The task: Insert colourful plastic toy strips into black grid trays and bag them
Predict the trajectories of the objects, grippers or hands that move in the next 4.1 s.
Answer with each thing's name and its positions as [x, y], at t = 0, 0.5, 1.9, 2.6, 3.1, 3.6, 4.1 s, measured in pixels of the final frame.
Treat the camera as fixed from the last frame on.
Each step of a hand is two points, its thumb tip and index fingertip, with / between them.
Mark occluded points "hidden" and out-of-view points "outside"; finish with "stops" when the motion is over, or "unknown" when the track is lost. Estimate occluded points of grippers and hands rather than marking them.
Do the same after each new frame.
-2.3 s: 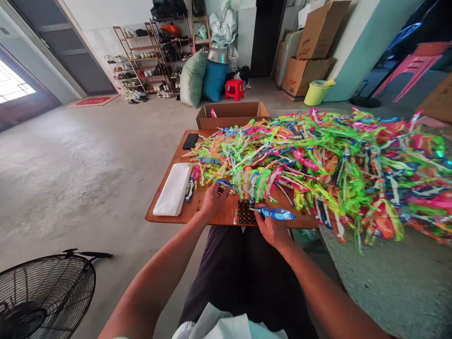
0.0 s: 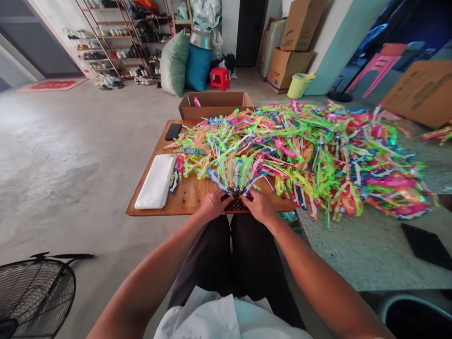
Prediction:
blue and white toy strip: [256, 180] [251, 179] [248, 177] [246, 178] [244, 174] stops
blue and white toy strip: [218, 180] [218, 180] [224, 174] [232, 177] [235, 174] stops
left hand: [231, 198]/[229, 199] [230, 197]/[226, 198] [233, 196]/[233, 195] [234, 197]/[234, 199] [235, 198]/[233, 201] [211, 184]/[214, 181] [210, 179]/[210, 173]
right hand: [241, 196]/[243, 197] [241, 197]/[242, 196] [240, 197]/[242, 198] [240, 197]/[241, 198] [240, 196]/[239, 196] [260, 187]/[259, 185] [268, 192]/[269, 193]

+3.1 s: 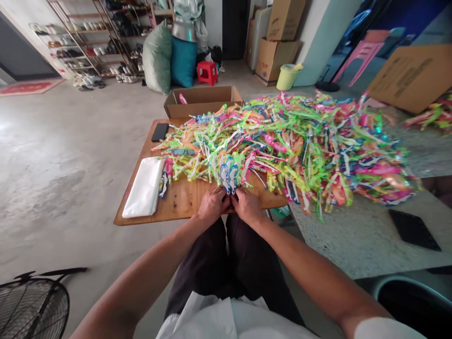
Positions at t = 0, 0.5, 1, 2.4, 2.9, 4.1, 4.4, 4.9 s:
green and white toy strip: hidden hidden [254, 182] [263, 193] [258, 191] [265, 177] [259, 176] [261, 176]
yellow-green toy strip: hidden hidden hidden hidden hidden hidden [186, 166] [180, 182]
left hand: [227, 199]/[226, 202] [201, 186]/[204, 183] [201, 181]/[200, 175] [216, 221]/[220, 215] [195, 226]/[200, 222] [201, 189]/[204, 186] [201, 179]/[200, 178] [176, 190]/[167, 194]
right hand: [233, 197]/[232, 196] [252, 185]/[251, 183] [261, 190]/[261, 191] [262, 198]/[260, 196] [262, 201]/[261, 198] [245, 197]/[247, 199] stops

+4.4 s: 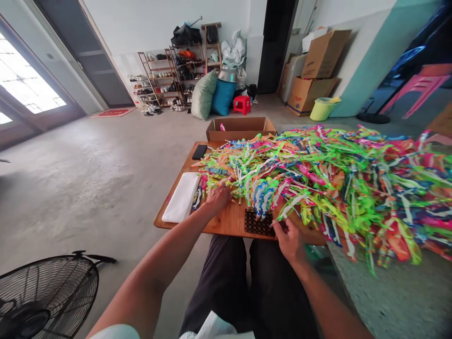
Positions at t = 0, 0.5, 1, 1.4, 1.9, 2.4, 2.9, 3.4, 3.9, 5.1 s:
green and white toy strip: [293, 203] [295, 204] [297, 206] [297, 203] [289, 203] [279, 196] stops
yellow-green toy strip: [220, 183] [216, 197] [201, 199] [238, 194] [246, 193] [249, 193] [245, 192] [251, 192] [243, 192] [253, 192]
left hand: [232, 196]/[230, 196] [212, 203]/[203, 205] [221, 216]/[217, 216] [248, 211]/[245, 213] [252, 211]/[246, 211] [254, 211]/[248, 213] stops
right hand: [274, 221]/[275, 227] [274, 220]/[277, 228] [276, 219]/[278, 225] [275, 213]/[276, 218] [270, 212]/[270, 217] [267, 213]/[268, 215] stops

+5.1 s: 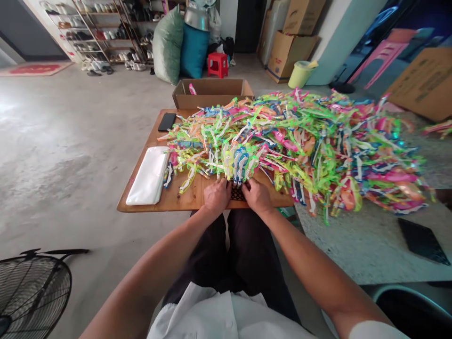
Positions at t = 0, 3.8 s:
left hand: [230, 183]/[227, 186] [75, 246]/[84, 242]
right hand: [243, 185]/[243, 185] [213, 262]/[215, 266]

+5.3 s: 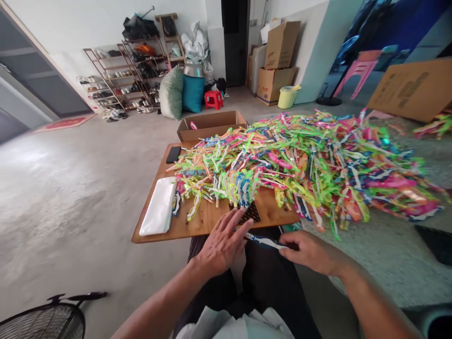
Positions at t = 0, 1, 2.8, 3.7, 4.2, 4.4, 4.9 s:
blue and white toy strip: [267, 242] [265, 225] [282, 195] [276, 193] [275, 192] [275, 192] [270, 189]
yellow and white toy strip: [194, 208] [194, 208] hidden [216, 190] [218, 191] stops
left hand: [241, 240]/[251, 223] [253, 247]/[252, 257] unknown
right hand: [278, 250]/[291, 257] [251, 244]/[247, 239] [259, 203]/[259, 206] [256, 203]/[257, 206] [260, 207]/[259, 206] [261, 205]/[260, 206] [257, 205]/[258, 205]

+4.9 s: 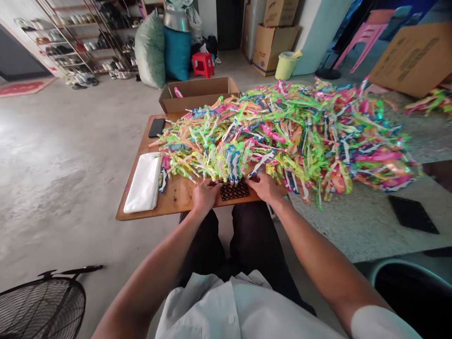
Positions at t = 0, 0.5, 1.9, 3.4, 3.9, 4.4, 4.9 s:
blue and white toy strip: [261, 163] [257, 160] [244, 163] [241, 162] stops
yellow and white toy strip: hidden hidden hidden [205, 181] [187, 174] [194, 175] [208, 169]
orange and white toy strip: hidden hidden hidden [257, 174] [265, 171] [274, 175] [251, 166]
left hand: [220, 184]/[216, 186] [222, 182]/[218, 187] [221, 183]/[217, 189] [224, 190]/[224, 189] [204, 186]/[202, 190] [211, 190]/[206, 190] [222, 185]/[221, 186]
right hand: [247, 180]/[249, 180] [245, 179]/[246, 179] [244, 180]/[243, 180] [252, 184]/[259, 188] [269, 184]/[271, 190] [271, 195]/[274, 201] [239, 183]/[243, 184]

